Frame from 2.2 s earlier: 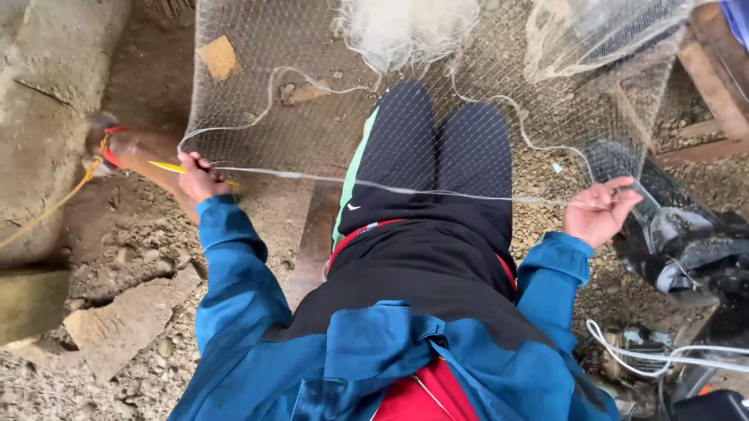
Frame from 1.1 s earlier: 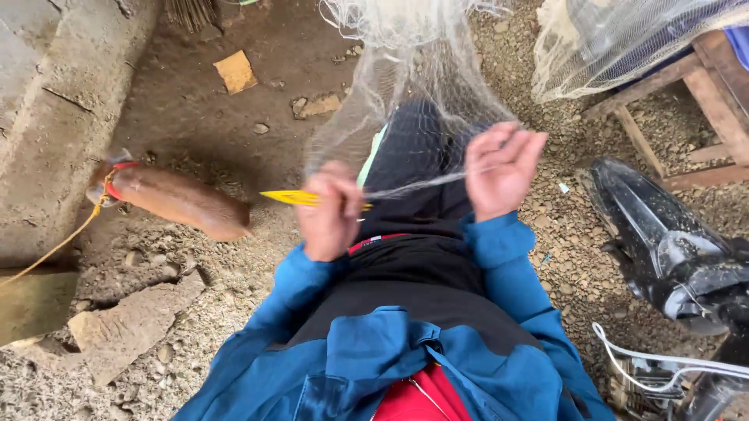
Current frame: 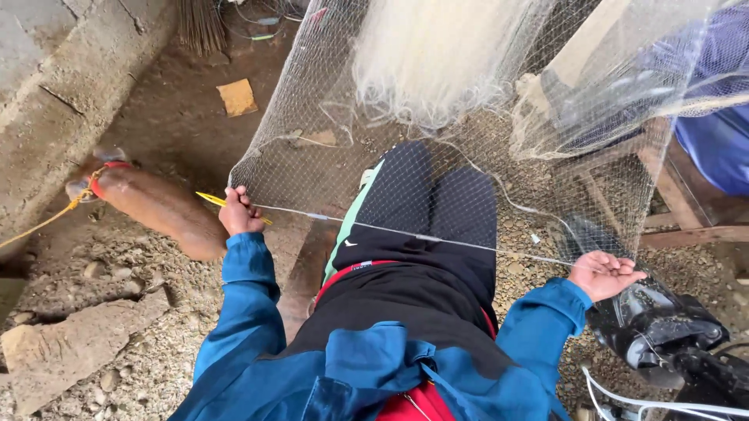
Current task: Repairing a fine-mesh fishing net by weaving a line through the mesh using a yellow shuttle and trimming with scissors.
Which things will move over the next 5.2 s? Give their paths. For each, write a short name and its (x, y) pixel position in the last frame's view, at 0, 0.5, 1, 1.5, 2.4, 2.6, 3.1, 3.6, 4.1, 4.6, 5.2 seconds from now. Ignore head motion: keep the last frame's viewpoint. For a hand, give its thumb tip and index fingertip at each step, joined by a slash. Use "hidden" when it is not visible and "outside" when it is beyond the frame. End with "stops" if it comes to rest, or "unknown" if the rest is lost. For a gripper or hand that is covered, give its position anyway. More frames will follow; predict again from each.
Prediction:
yellow netting shuttle: (225, 205) (237, 202) (231, 200) (223, 192) (231, 182) (231, 184) (221, 186) (229, 194) (227, 191) (365, 201) (234, 183)
white fine-mesh fishing net: (435, 105) (425, 100) (418, 95) (428, 107) (431, 136) (434, 143) (425, 142) (428, 127) (414, 123) (415, 101) (418, 98)
left hand: (229, 188)/(244, 189) (243, 189)/(259, 190) (236, 185)/(248, 186) (225, 175)/(235, 175) (236, 169)/(248, 172) (236, 171)/(249, 174) (227, 173)/(240, 176) (233, 179)/(245, 181) (232, 175)/(244, 178) (375, 202)/(372, 211) (238, 162)/(249, 174)
right hand: (645, 276)/(630, 268) (664, 289)/(652, 281) (661, 278)/(647, 274) (646, 274)/(633, 270) (622, 278)/(606, 272) (618, 280)/(600, 277) (610, 273)/(591, 272) (627, 277)/(612, 273) (632, 279)/(614, 275) (498, 219)/(486, 226) (607, 217)/(597, 215)

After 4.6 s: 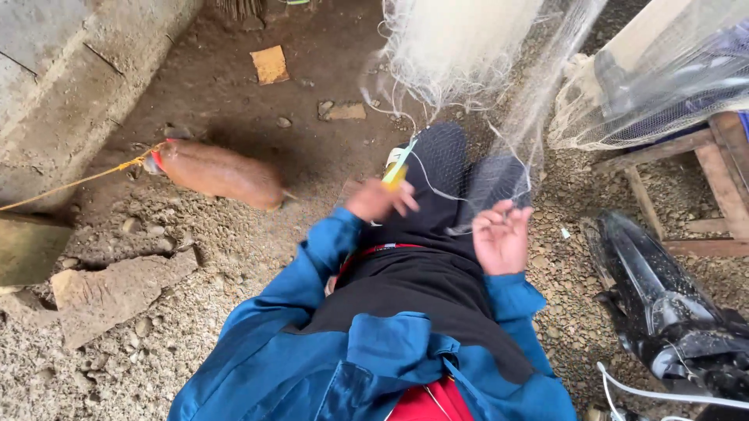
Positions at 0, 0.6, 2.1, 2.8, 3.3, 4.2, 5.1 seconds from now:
yellow netting shuttle: (394, 179) (266, 149) (269, 162) (260, 158) (261, 158) (279, 150) (447, 59)
white fine-mesh fishing net: (459, 76) (466, 72) (467, 72) (486, 81) (480, 112) (462, 124) outside
left hand: (404, 181)/(400, 190) (272, 128)/(282, 141) (280, 150)/(284, 150) (267, 146)/(274, 146) (264, 145)/(275, 146) (288, 139)/(297, 142) (463, 57)/(469, 53)
right hand: (533, 211)/(520, 217) (659, 221)/(648, 217) (695, 295)/(673, 289) (697, 288)/(679, 280) (683, 277)/(664, 265) (651, 251)/(638, 240) (564, 181)/(509, 165)

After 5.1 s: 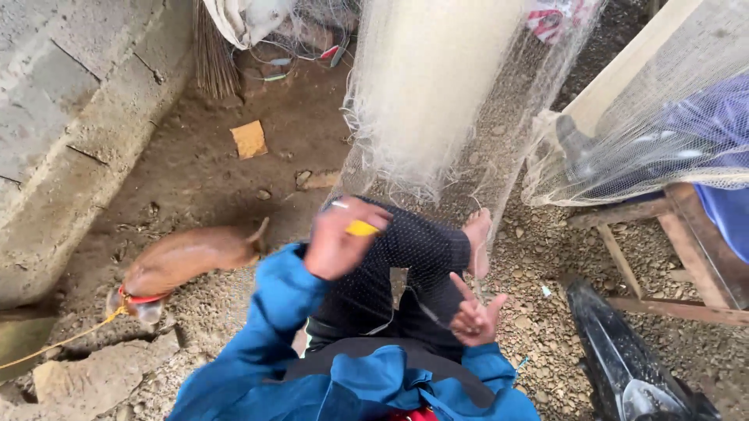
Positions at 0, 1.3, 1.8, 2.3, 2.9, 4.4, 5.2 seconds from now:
yellow netting shuttle: (360, 228) (426, 218) (471, 294) (499, 217) (490, 220) (477, 132) (472, 110)
white fine-mesh fishing net: (431, 105) (432, 72) (439, 103) (448, 98) (449, 86) (437, 84) (443, 73)
left hand: (376, 224)/(381, 222) (436, 226)/(434, 178) (467, 299)/(482, 266) (494, 228)/(532, 187) (480, 215)/(498, 192) (459, 134)/(463, 77) (451, 100)/(464, 84)
right hand: (507, 297)/(457, 275) (509, 224)/(472, 196) (511, 294)/(507, 305) (533, 295)/(530, 305) (570, 125)/(610, 95) (624, 102)/(596, 78) (616, 82)/(617, 83)

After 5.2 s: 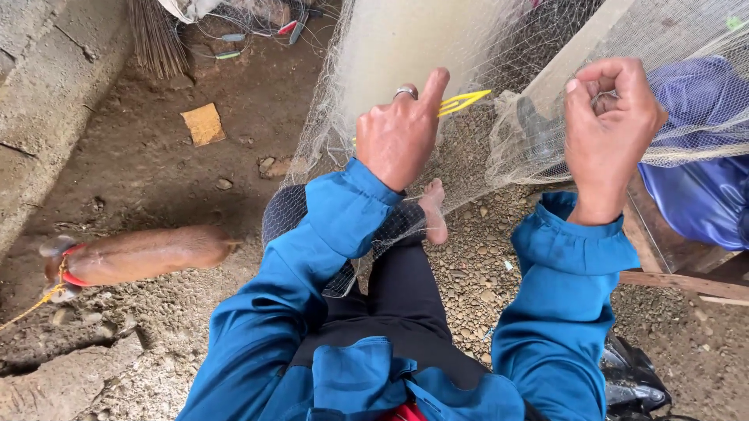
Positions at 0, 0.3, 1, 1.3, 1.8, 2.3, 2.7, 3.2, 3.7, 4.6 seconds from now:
yellow netting shuttle: (442, 109) (446, 115) (448, 122) (451, 125) (457, 136) (458, 142) (452, 130) (446, 91) (439, 77) (486, 40)
white fine-mesh fishing net: (412, 70) (409, 69) (394, 73) (392, 71) (395, 77) (400, 73) (400, 73) (385, 49) (394, 35) (389, 40)
left hand: (420, 98)/(434, 81) (425, 102)/(437, 87) (428, 109)/(444, 94) (433, 109)/(445, 97) (435, 124)/(453, 107) (435, 134)/(457, 109) (435, 120)/(449, 102) (466, 110)/(447, 46) (447, 73)/(462, 61) (473, 54)/(493, 31)
right hand: (580, 84)/(582, 86) (579, 84)/(559, 67) (554, 74)/(548, 64) (539, 65)/(536, 61) (519, 56)/(513, 41) (531, 52)/(524, 43) (536, 58)/(532, 52) (510, 66)/(508, 59) (520, 74)/(519, 67) (497, 53)/(511, 45)

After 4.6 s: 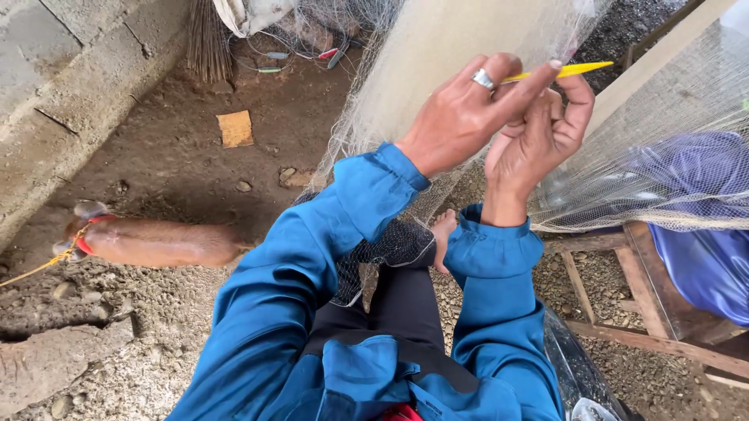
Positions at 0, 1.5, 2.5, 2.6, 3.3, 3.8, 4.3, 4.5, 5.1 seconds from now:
yellow netting shuttle: (532, 75) (598, 249) (593, 326) (588, 336) (561, 360) (559, 374) (565, 377) (522, 156) (470, 89)
white fine-mesh fishing net: (445, 64) (428, 97) (432, 97) (431, 98) (418, 101) (420, 101) (425, 103) (424, 86) (446, 54)
left hand: (517, 87)/(542, 66) (617, 279)/(616, 284) (609, 354)/(613, 355) (601, 356)/(609, 364) (574, 387)/(593, 400) (567, 410)/(590, 414) (566, 370)/(593, 385) (492, 175)/(516, 163) (475, 88)/(491, 83)
right hand: (541, 88)/(554, 82) (596, 86)/(594, 74) (543, 89)/(543, 85) (541, 89)/(542, 85) (532, 84)/(533, 80) (535, 84)/(533, 78) (537, 88)/(536, 87) (540, 98)/(534, 96) (536, 97)/(535, 95)

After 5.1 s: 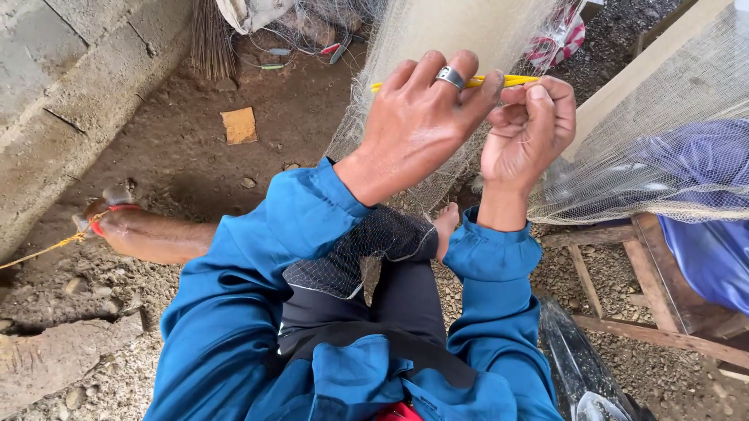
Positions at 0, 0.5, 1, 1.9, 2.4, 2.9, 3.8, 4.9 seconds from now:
yellow netting shuttle: (468, 82) (568, 76) (578, 47) (505, 164) (424, 266) (404, 292) (448, 126) hidden
white fine-mesh fishing net: (445, 47) (440, 46) (415, 148) (445, 75) (432, 85) (421, 86) (437, 69) (431, 51)
left hand: (473, 81)/(489, 75) (562, 86)/(582, 56) (583, 40)/(597, 22) (460, 244)/(498, 193) (415, 271)/(427, 264) (396, 295)/(404, 286) (415, 133)/(447, 116) (628, 29)/(625, 25)
right hand: (537, 89)/(536, 87) (531, 95)/(530, 97) (514, 77)/(515, 69) (522, 84)/(520, 80) (516, 82)/(513, 79) (512, 85)/(511, 82) (529, 94)/(529, 92) (527, 93)/(527, 104)

